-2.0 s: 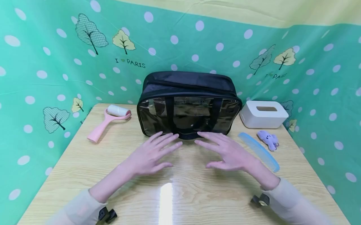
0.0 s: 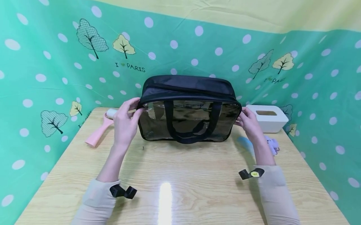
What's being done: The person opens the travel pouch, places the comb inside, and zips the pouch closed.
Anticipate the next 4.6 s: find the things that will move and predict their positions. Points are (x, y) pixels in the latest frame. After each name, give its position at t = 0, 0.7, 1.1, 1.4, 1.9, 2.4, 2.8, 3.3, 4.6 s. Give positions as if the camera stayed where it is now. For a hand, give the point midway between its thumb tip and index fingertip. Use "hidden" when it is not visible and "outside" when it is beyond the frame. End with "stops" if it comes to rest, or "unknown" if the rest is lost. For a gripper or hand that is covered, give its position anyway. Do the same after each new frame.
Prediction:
right hand: (235, 110) (234, 114) (239, 111) (240, 111) (242, 108) (244, 102) (244, 93) (237, 85) (207, 74)

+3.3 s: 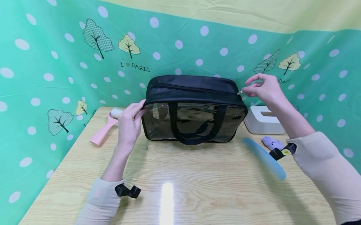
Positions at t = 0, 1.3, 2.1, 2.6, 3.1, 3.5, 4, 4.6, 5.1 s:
right hand: (242, 86) (212, 74) (192, 71) (183, 70) (174, 69) (168, 68) (163, 68) (154, 69) (149, 72)

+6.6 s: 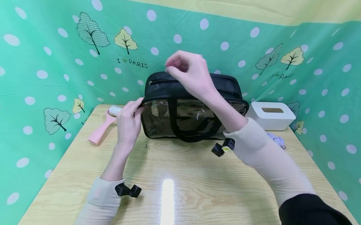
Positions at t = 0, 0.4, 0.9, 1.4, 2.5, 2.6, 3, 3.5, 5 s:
left hand: (141, 101) (142, 101) (142, 102) (142, 101) (143, 101) (142, 101) (142, 101) (142, 102) (157, 80)
right hand: (164, 67) (206, 78) (244, 96) (258, 116) (253, 139) (254, 140) (259, 145) (259, 148) (260, 150)

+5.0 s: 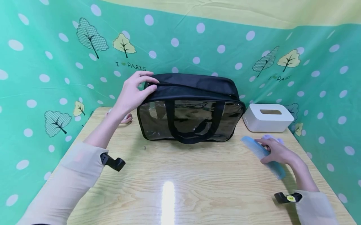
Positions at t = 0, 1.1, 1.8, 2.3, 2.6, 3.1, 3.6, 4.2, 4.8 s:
light blue comb: (265, 155) (265, 155) (266, 153) (268, 147) (270, 145) (277, 136) (280, 110) (272, 80) (239, 70)
left hand: (155, 83) (163, 91) stops
right hand: (258, 152) (257, 152) (259, 151) (263, 145) (265, 143) (273, 134) (283, 113) (277, 83) (246, 71)

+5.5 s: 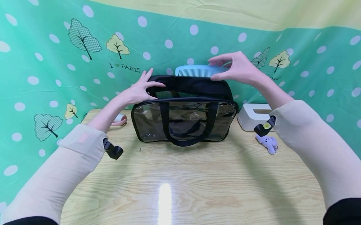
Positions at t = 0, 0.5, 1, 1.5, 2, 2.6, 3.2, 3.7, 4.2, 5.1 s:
light blue comb: (203, 71) (190, 80) (186, 86) (185, 87) (184, 124) stops
left hand: (158, 92) (158, 91) (158, 92) (158, 92) (158, 92) (154, 86) (133, 89) (136, 102) (136, 105) (133, 106)
right hand: (208, 68) (195, 77) (190, 82) (189, 83) (190, 82) (192, 82) (192, 82) (187, 79) (164, 72) (133, 92)

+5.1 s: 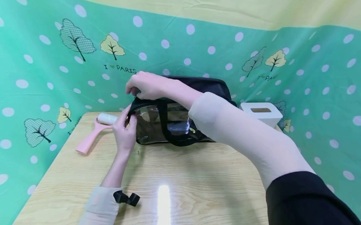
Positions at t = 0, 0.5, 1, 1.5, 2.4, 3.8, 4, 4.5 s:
right hand: (129, 93) (129, 93) (133, 93) (135, 89) (145, 87) (158, 84) (159, 84) (165, 83)

